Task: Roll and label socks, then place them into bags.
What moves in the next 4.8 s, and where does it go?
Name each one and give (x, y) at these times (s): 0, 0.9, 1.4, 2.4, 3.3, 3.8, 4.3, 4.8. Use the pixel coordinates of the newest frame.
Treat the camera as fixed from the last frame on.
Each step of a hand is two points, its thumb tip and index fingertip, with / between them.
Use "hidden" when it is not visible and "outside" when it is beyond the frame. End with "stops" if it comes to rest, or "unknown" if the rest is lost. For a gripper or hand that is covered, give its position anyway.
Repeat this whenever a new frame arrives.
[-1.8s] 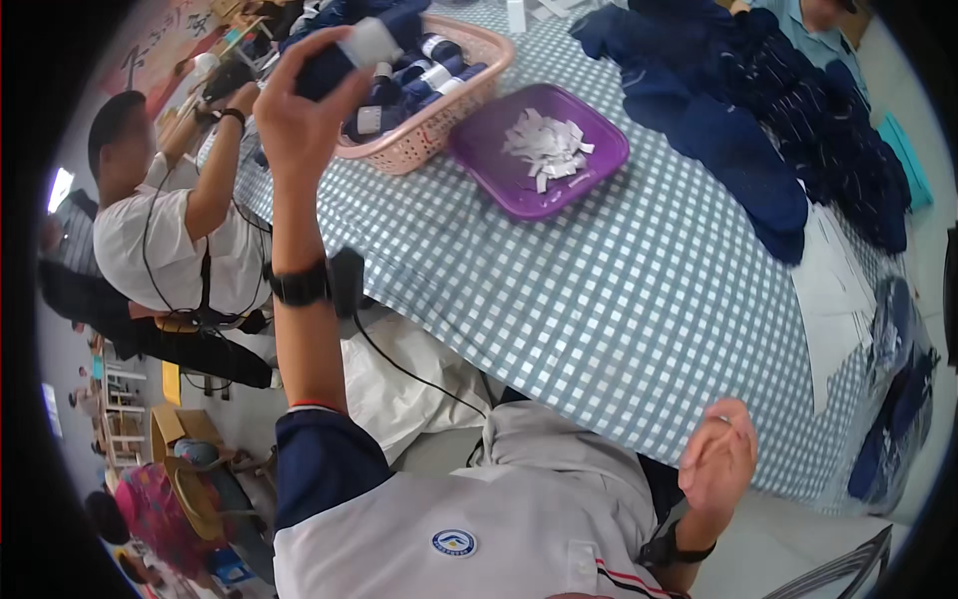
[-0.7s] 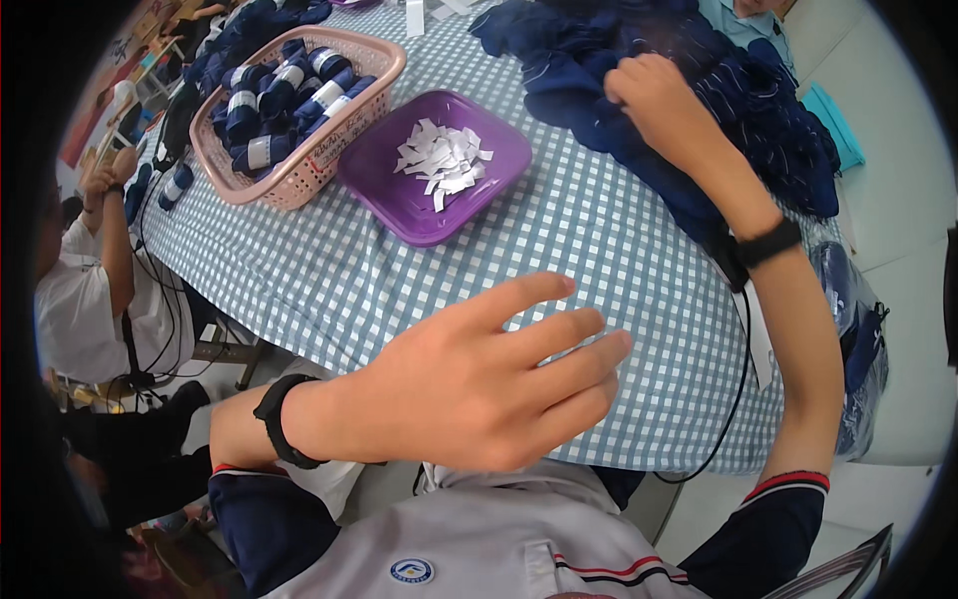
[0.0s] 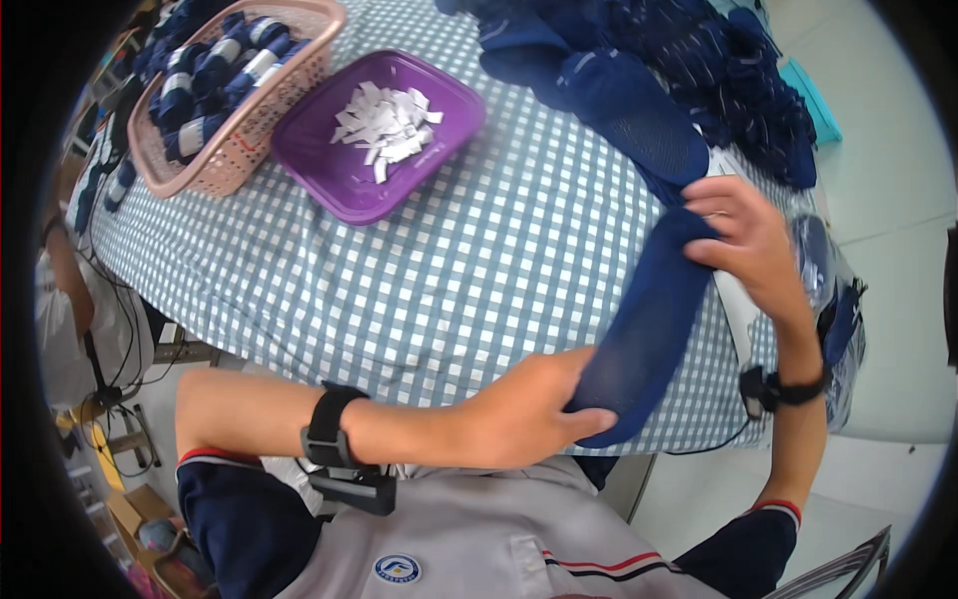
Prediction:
navy sock: (647, 329) (614, 326) (614, 326) hidden (604, 386) (723, 290) stops
navy sock: (639, 120) (644, 151) (637, 213) (610, 343) (608, 377) (725, 286) (740, 277) (722, 286)
left hand: (603, 427)/(598, 376) (550, 428)/(554, 416) (615, 464)/(640, 346) (578, 364)/(627, 297) (544, 420)/(544, 382) (705, 298)/(719, 262) (687, 345)/(720, 312) (624, 359)/(693, 315)
right hand: (690, 252)/(689, 194) (614, 85)/(604, 70) unknown

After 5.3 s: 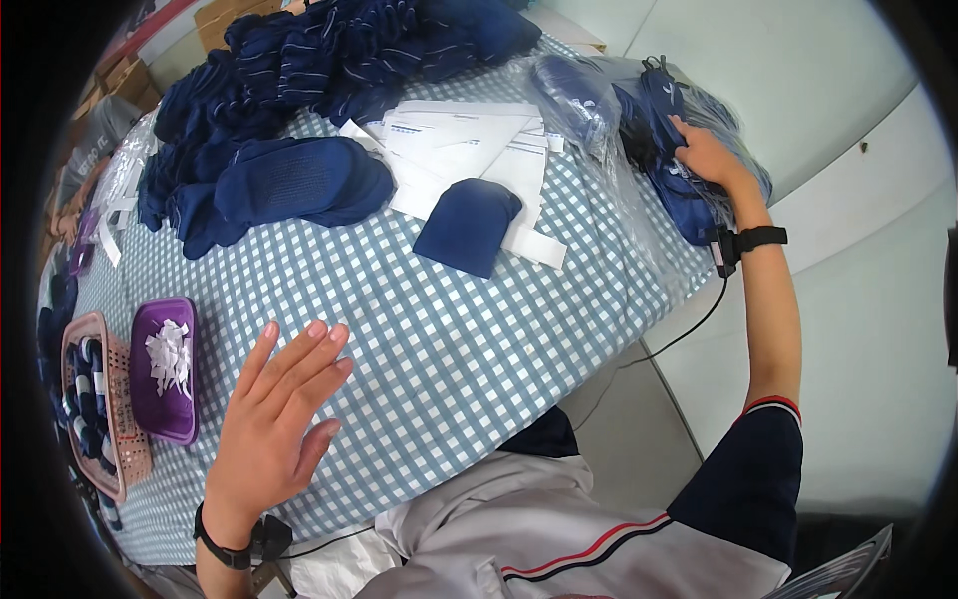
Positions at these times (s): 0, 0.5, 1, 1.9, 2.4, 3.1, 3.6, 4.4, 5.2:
navy sock: (467, 232) (467, 232) (467, 232) (467, 232) (467, 232) (467, 232) (467, 232) (489, 224) (358, 352)
navy sock: (467, 226) (467, 226) (467, 226) (467, 226) (467, 226) (467, 226) (467, 226) (489, 221) (359, 349)
navy satin eye mask: (681, 165) (680, 150) (535, 236) (396, 354) (399, 363) (415, 344) (394, 355) (382, 336) (402, 367)
left hand: (331, 427)/(345, 367) (303, 416)/(332, 373) (396, 331)/(355, 229) (383, 402)/(376, 298) (404, 399)/(385, 300) (395, 377)/(369, 288) (386, 386)/(356, 275) (372, 426)/(398, 365) (380, 432)/(390, 393)
right hand: (681, 152)/(673, 117) (696, 137)/(681, 115) (627, 138)/(600, 96) (424, 352)/(436, 356) (406, 350)/(411, 345) (468, 568)/(412, 508) (363, 328)/(392, 329) (491, 186)/(504, 170) (336, 303)/(339, 287)

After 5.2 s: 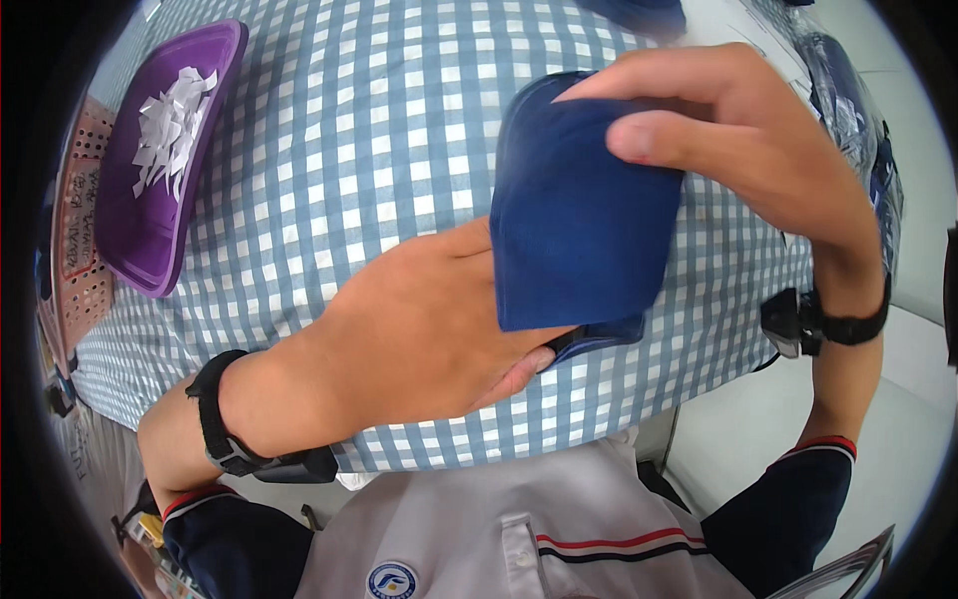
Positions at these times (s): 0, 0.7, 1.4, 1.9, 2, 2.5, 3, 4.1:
navy sock: (581, 225) (559, 255) hidden hidden hidden hidden hidden hidden
navy sock: (581, 219) (563, 246) (586, 201) (581, 220) hidden hidden hidden hidden
navy satin eye mask: (576, 255) (596, 237) (586, 256) (587, 258) (579, 264) (623, 230) (632, 218) (641, 324)
left hand: (533, 354)/(582, 305) (519, 401)/(604, 329) (574, 346)/(634, 224) (560, 365)/(633, 275) (545, 367)/(612, 279) (631, 322)/(673, 263) (591, 351)/(644, 291) (557, 341)/(608, 308)
right hand: (620, 133)/(587, 100) (585, 273)/(513, 214) (536, 58)/(522, 0) (647, 175)/(596, 115) (642, 224)/(598, 177) (752, 126)/(742, 109) (766, 175)/(765, 163) (637, 321)/(626, 278)

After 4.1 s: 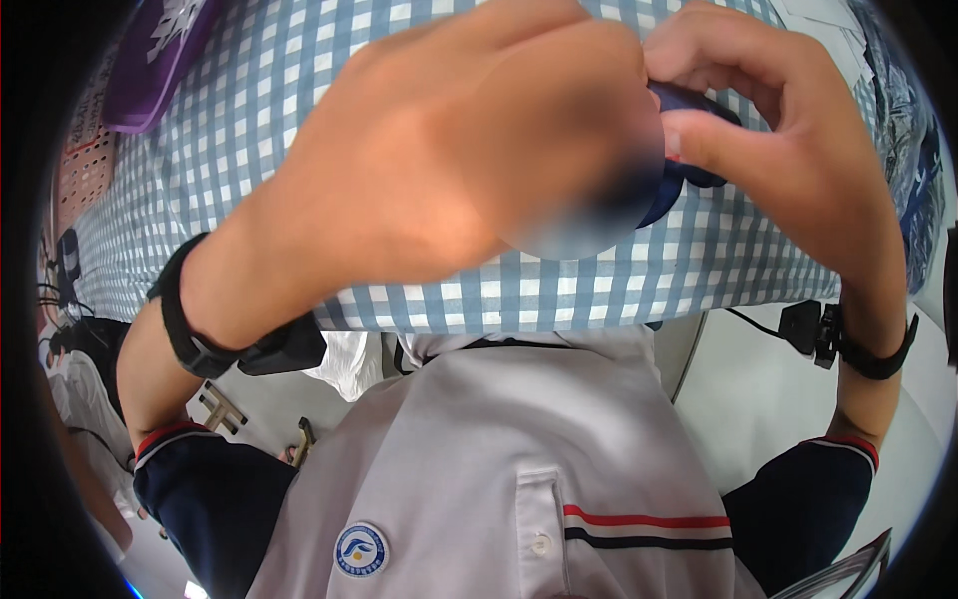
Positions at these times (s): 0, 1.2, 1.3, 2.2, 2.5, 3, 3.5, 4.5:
navy satin eye mask: (671, 150) (657, 229) (664, 199) (625, 89) (675, 135) (726, 170) (749, 148) (907, 340)
white paper label band: hidden hidden hidden (714, 173) (676, 390) (667, 248) (689, 262) (924, 242)
left hand: (569, 171)/(630, 121) (586, 170)/(670, 101) (582, 170)/(673, 111) (643, 111)/(607, 44) (692, 155)/(660, 85) (687, 174)/(699, 115) (757, 184)/(741, 122) unknown
right hand: (666, 141)/(650, 92) (636, 201)/(628, 162) (624, 217)/(617, 187) (731, 239)/(730, 174) (719, 314)/(721, 294) (786, 224)/(830, 90) (775, 214)/(815, 160) (874, 368)/(893, 202)

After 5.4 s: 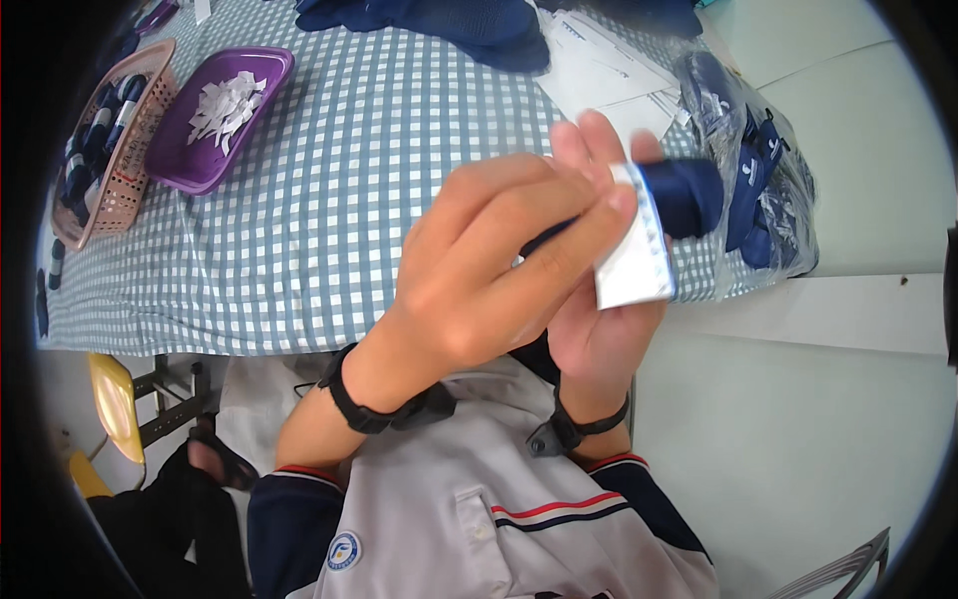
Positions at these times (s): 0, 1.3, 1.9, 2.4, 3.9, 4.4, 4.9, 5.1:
navy satin eye mask: (636, 210) (631, 215) (608, 202) (608, 209) (532, 206) (211, 146) hidden hidden
white paper label band: (635, 247) (627, 218) (602, 209) (600, 215) (530, 232) (212, 148) hidden hidden
left hand: (569, 245)/(620, 201) (563, 212)/(577, 185) (535, 210)/(556, 165) (530, 196)/(566, 163) (227, 114)/(233, 56) (180, 207)/(174, 177) (124, 119)/(125, 72) (118, 143)/(136, 84)
right hand: (651, 223)/(636, 143) (659, 239)/(629, 168) (648, 228)/(612, 151) (642, 234)/(614, 154) (587, 171)/(471, 145) (486, 252)/(438, 267) outside outside

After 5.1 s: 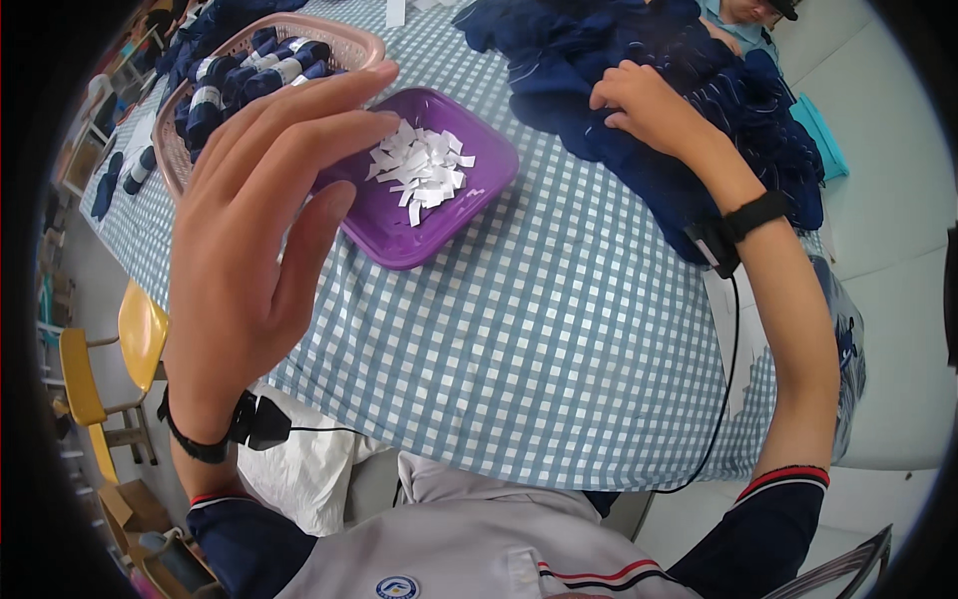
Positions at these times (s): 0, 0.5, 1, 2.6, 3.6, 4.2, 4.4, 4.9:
navy sock: (659, 180) (756, 259) (623, 359) (641, 369) (641, 369) (615, 405) (624, 406) (737, 346)
navy sock: hidden (658, 173) (658, 173) (823, 270) (615, 380) (600, 402) (597, 398) (719, 329)
left hand: (322, 169)/(382, 111) (492, 256)/(550, 239) (539, 456)/(567, 446) (504, 385)/(527, 362) (580, 411)/(636, 361) (537, 444)/(562, 415) (537, 445)/(562, 414) (723, 333)/(737, 306)
right hand: (615, 120)/(604, 106) (813, 232)/(819, 202) (679, 292)/(675, 253) (834, 244)/(826, 199) (643, 290)/(642, 269) (588, 461)/(588, 448) (591, 457)/(593, 444) (759, 327)/(759, 303)

